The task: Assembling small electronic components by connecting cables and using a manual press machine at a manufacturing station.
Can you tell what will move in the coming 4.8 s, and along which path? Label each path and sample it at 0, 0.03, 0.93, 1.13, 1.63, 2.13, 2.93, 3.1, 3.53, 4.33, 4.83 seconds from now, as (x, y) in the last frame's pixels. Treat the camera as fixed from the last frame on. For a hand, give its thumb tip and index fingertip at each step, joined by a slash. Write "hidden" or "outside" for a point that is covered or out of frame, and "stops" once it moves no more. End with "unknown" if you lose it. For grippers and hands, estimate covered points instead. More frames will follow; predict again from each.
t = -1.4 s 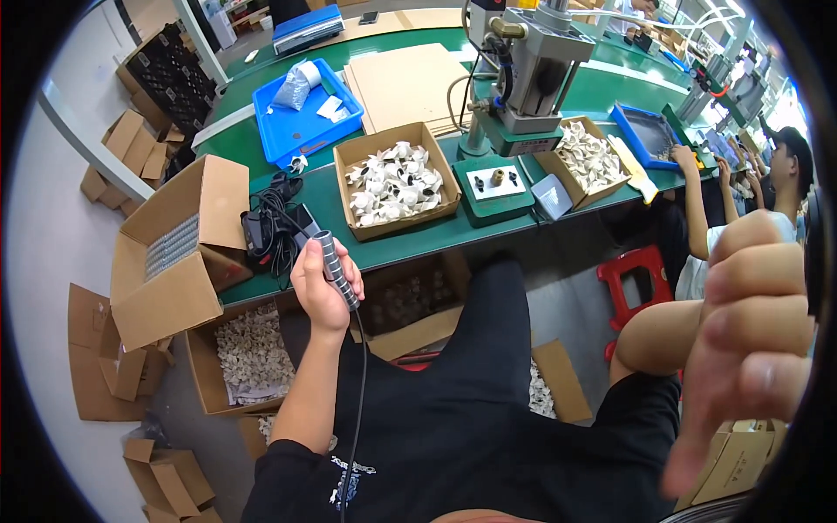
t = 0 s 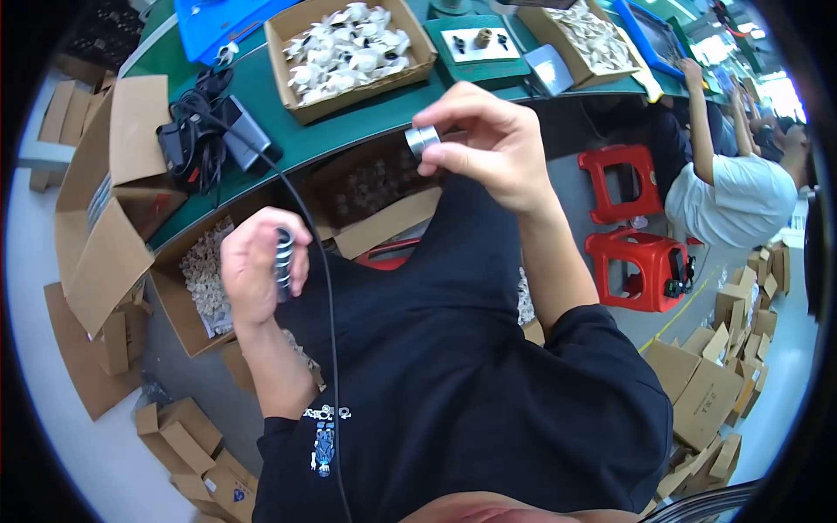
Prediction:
stack of metal rings: (282, 264) (290, 263) (274, 296) (206, 292) (262, 269) (267, 255) (270, 250) (269, 254) (267, 247) (313, 232) (394, 246)
metal ring: (422, 141) (410, 148) (414, 186) (502, 41) (492, 26) (486, 39) (486, 39) (486, 39) (486, 39) hidden hidden
white plastic impeller: hidden hidden hidden hidden hidden hidden (524, 33) (495, 37) (491, 38) (485, 44) (494, 40)
left hand: (287, 233)/(319, 239) (283, 230)/(316, 237) (253, 265)/(306, 263) (171, 267)/(199, 262) (248, 244)/(265, 250) (248, 233)/(265, 234) (252, 227)/(270, 228) (252, 231)/(270, 231) (251, 224)/(268, 223) (298, 205)/(320, 207) (391, 212)/(418, 233)
right hand: (417, 175)/(405, 132) (418, 170)/(408, 128) (419, 196)/(407, 156) (495, 48)/(501, 35) (471, 35)/(478, 28) (557, 20)/(548, 6) (536, 24)/(527, 19) (508, 29)/(499, 26) (498, 27)/(494, 34) (515, 23)/(514, 21) (493, 41)/(503, 24)

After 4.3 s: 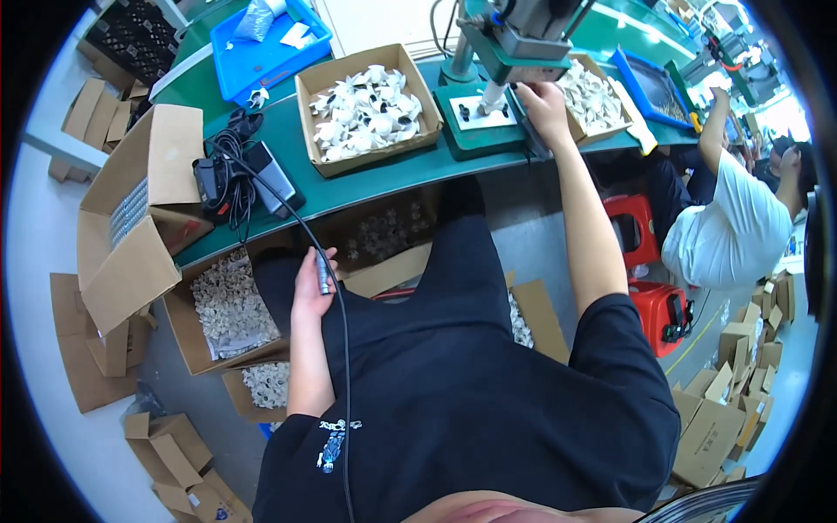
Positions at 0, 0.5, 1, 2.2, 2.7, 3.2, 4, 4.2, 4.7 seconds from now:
stack of metal rings: (323, 272) (398, 291) (406, 274) (293, 283) (323, 282) (344, 270) (357, 254) (372, 269) (392, 281)
white plastic impeller: hidden hidden hidden hidden (574, 79) (491, 93) (496, 103) stops
left hand: (311, 245)/(332, 249) (397, 260)/(421, 280) (400, 246)/(428, 269) (279, 259)/(309, 265) (308, 260)/(336, 264) (334, 248)/(361, 256) (348, 229)/(374, 236) (366, 237)/(392, 245) (390, 258)/(414, 268)
right hand: (518, 84)/(518, 82) (496, 104)/(506, 87) (402, 161)/(394, 136) (568, 74)/(568, 66) (571, 79)/(575, 75) (499, 105)/(501, 87) (516, 103)/(514, 87) (527, 84)/(520, 85) (487, 110)/(507, 89)

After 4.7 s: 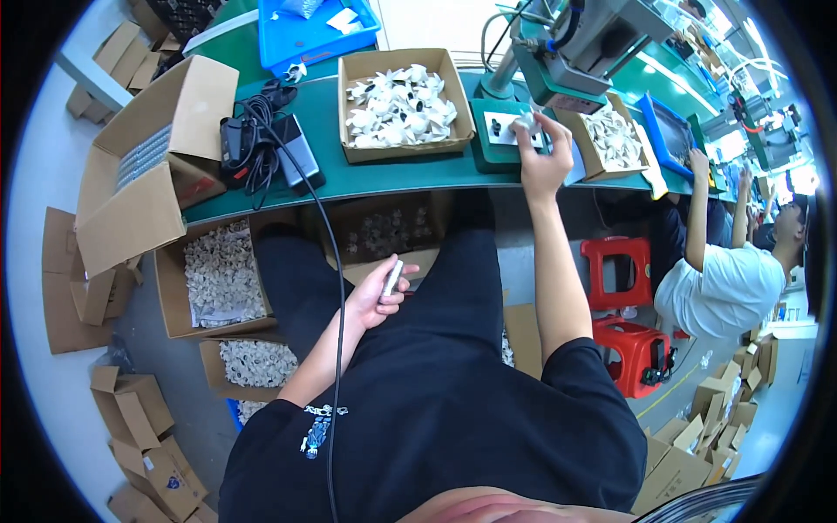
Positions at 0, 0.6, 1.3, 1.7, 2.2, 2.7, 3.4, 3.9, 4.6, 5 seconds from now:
stack of metal rings: (391, 280) (402, 289) (398, 290) (401, 284) (371, 303) (365, 297) (381, 286) (387, 278) (386, 287) (389, 294)
metal ring: hidden (419, 270) (528, 123) (525, 121) (514, 125) (514, 125) (514, 125) hidden hidden hidden
white plastic impeller: hidden hidden hidden hidden hidden (552, 115) (527, 122) (522, 123) (524, 121) hidden
left hand: (393, 258)/(415, 271) (404, 260)/(431, 278) (403, 266)/(426, 280) (408, 261)/(427, 272) (374, 275)/(391, 284) (368, 274)/(384, 281) (384, 264)/(400, 273) (390, 255)/(406, 266) (385, 268)/(404, 275) (388, 279)/(409, 288)
right hand: (513, 130)/(535, 114) (418, 281)/(406, 266) (511, 122)/(517, 113) (504, 120)/(515, 112) (611, 119)/(625, 117) (546, 120)/(555, 112) (527, 130)/(528, 115) (536, 132)/(543, 116) (519, 132)/(521, 118) (465, 105)/(476, 84)

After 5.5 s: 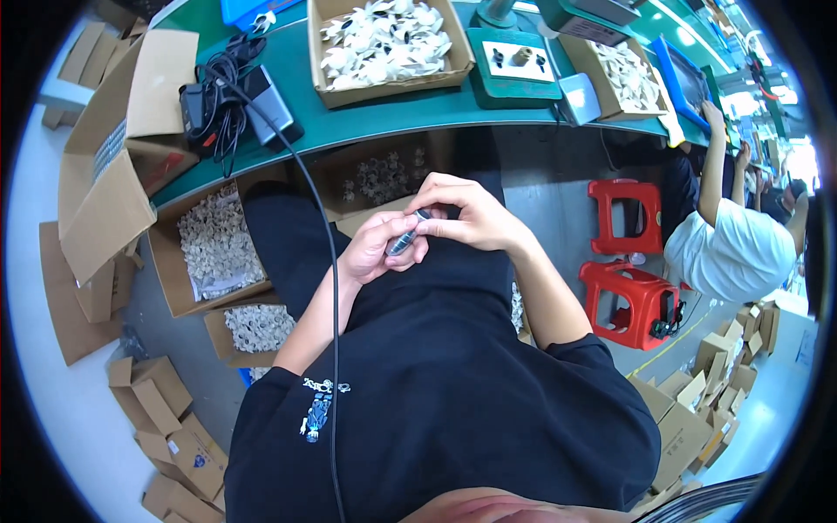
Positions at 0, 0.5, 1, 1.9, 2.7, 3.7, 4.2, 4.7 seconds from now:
stack of metal rings: (403, 242) (386, 242) (402, 236) (384, 246) (389, 235) (378, 225) (387, 227) (408, 229)
metal ring: (422, 214) (531, 57) (521, 58) (523, 58) (523, 58) hidden hidden hidden
white plastic impeller: hidden hidden hidden (606, 47) (533, 51) (523, 61) (528, 77) hidden
left hand: (408, 217)/(435, 228) (385, 221)/(413, 229) (405, 215)/(430, 225) (385, 225)/(410, 233) (390, 212)/(413, 220) (375, 204)/(399, 211) (382, 209)/(404, 218) (403, 208)/(428, 220)
right hand: (423, 227)/(414, 214) (515, 55)/(530, 51) (518, 44)/(533, 47) (604, 39)/(609, 34) (534, 59)/(538, 46) (548, 56)/(552, 47) (522, 71)/(550, 57) (426, 207)/(418, 192)

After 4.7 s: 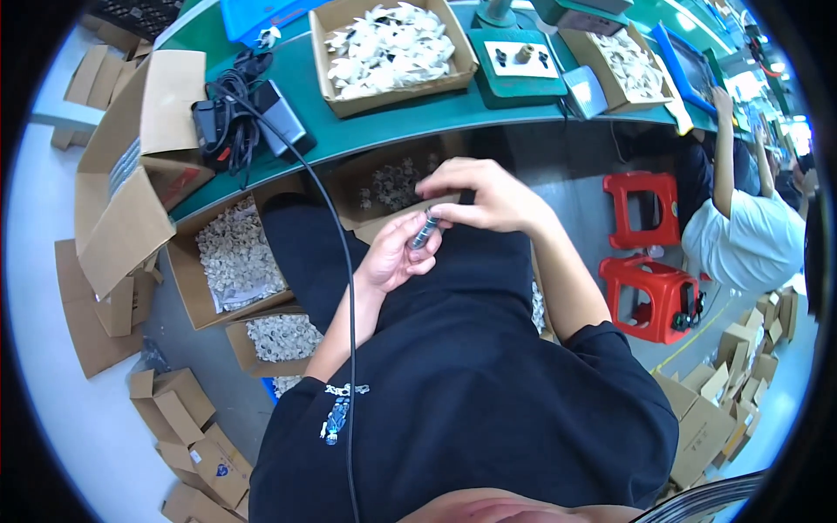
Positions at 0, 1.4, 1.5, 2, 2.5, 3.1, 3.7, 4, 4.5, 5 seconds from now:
stack of metal rings: (424, 233) (390, 245) (388, 247) (384, 248) (380, 249) (383, 240) (388, 241) (393, 244) (396, 245) (419, 241)
white plastic impeller: hidden hidden hidden (633, 51) (532, 38) (524, 51) (524, 50) (554, 41) hidden hidden
left hand: (417, 213)/(442, 223) (381, 228)/(407, 232) (378, 230)/(404, 234) (376, 232)/(399, 235) (373, 234)/(394, 238) (376, 222)/(397, 225) (383, 226)/(402, 227) (389, 228)/(407, 231) (390, 231)/(410, 230) (418, 232)/(442, 230)
right hand: (439, 210)/(430, 195) (581, 34)/(585, 32) (606, 38)/(612, 38) (622, 49)/(634, 50) (531, 50)/(538, 39) (533, 53)/(528, 38) (542, 46)/(539, 32) (537, 54)/(552, 37) (446, 91)/(462, 57) (449, 193)/(439, 176)

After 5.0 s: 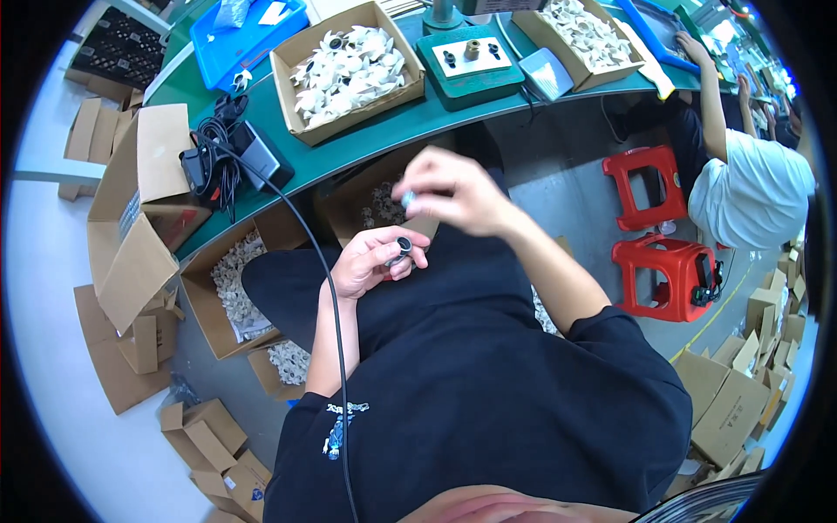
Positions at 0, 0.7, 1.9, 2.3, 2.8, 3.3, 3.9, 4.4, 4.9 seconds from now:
stack of metal rings: (399, 251) (371, 271) (390, 267) (395, 253) (399, 252) (395, 258) (392, 250) (400, 242) (391, 261)
metal ring: (409, 200) (472, 51) (472, 51) (472, 51) hidden hidden hidden hidden hidden
metal ring: hidden hidden hidden hidden hidden hidden hidden (407, 231) (480, 44)
left hand: (395, 243)/(422, 238) (368, 264)/(389, 255) (392, 256)/(410, 254) (396, 240)/(416, 239) (401, 236)/(419, 234) (395, 247)/(413, 242) (388, 240)/(404, 230) (397, 234)/(416, 204) (390, 255)/(408, 229)
right hand: (417, 201)/(406, 186) (487, 33)/(491, 16) (489, 48)/(485, 31) (488, 50)/(477, 36) (507, 20)/(509, 21) (474, 55)/(478, 31) (410, 140)/(402, 105) (415, 233)/(403, 222) (480, 42)/(485, 35)

